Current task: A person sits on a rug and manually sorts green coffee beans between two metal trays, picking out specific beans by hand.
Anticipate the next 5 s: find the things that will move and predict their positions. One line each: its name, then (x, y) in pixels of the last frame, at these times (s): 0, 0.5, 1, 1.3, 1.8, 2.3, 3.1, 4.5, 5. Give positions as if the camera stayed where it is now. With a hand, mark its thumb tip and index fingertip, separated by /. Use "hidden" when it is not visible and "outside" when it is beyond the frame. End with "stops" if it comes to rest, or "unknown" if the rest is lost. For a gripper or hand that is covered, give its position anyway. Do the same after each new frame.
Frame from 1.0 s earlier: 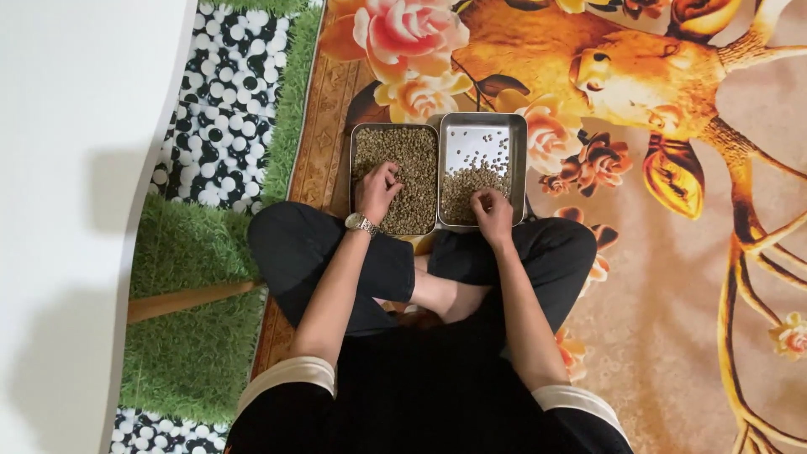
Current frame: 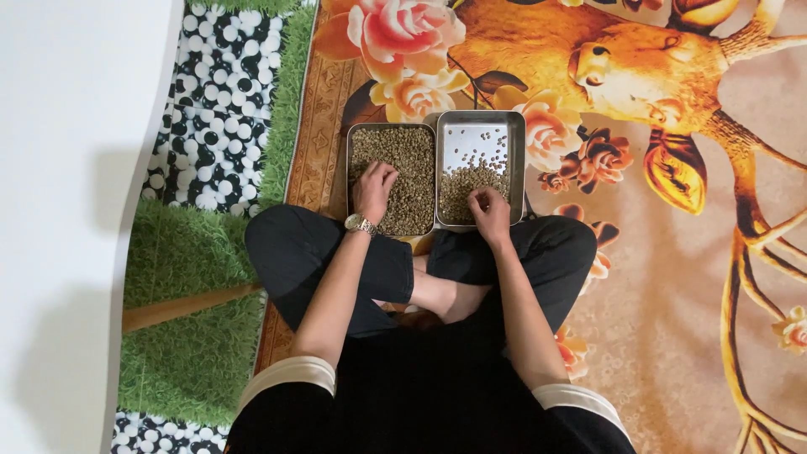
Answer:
green coffee bean: (395, 174) (450, 165) hidden hidden hidden hidden hidden hidden hidden
green coffee bean: hidden hidden hidden hidden hidden hidden hidden (390, 174) (444, 192)
left hand: (398, 174)/(393, 174) (447, 165)/(445, 173) (396, 213)/(373, 220) (398, 187)/(392, 176) (389, 185)/(386, 171) (391, 183)/(389, 174) (390, 187)/(389, 177) (394, 180)/(389, 182) (447, 192)/(445, 188)

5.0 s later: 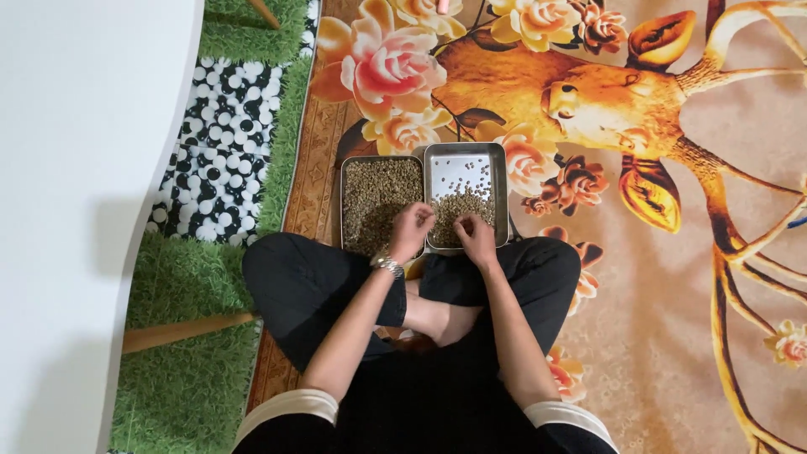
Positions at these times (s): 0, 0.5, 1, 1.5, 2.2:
left hand: (435, 216)/(432, 212) (407, 213)/(403, 204) (388, 203)/(385, 209) (388, 209)/(384, 209) (389, 211)/(382, 211)

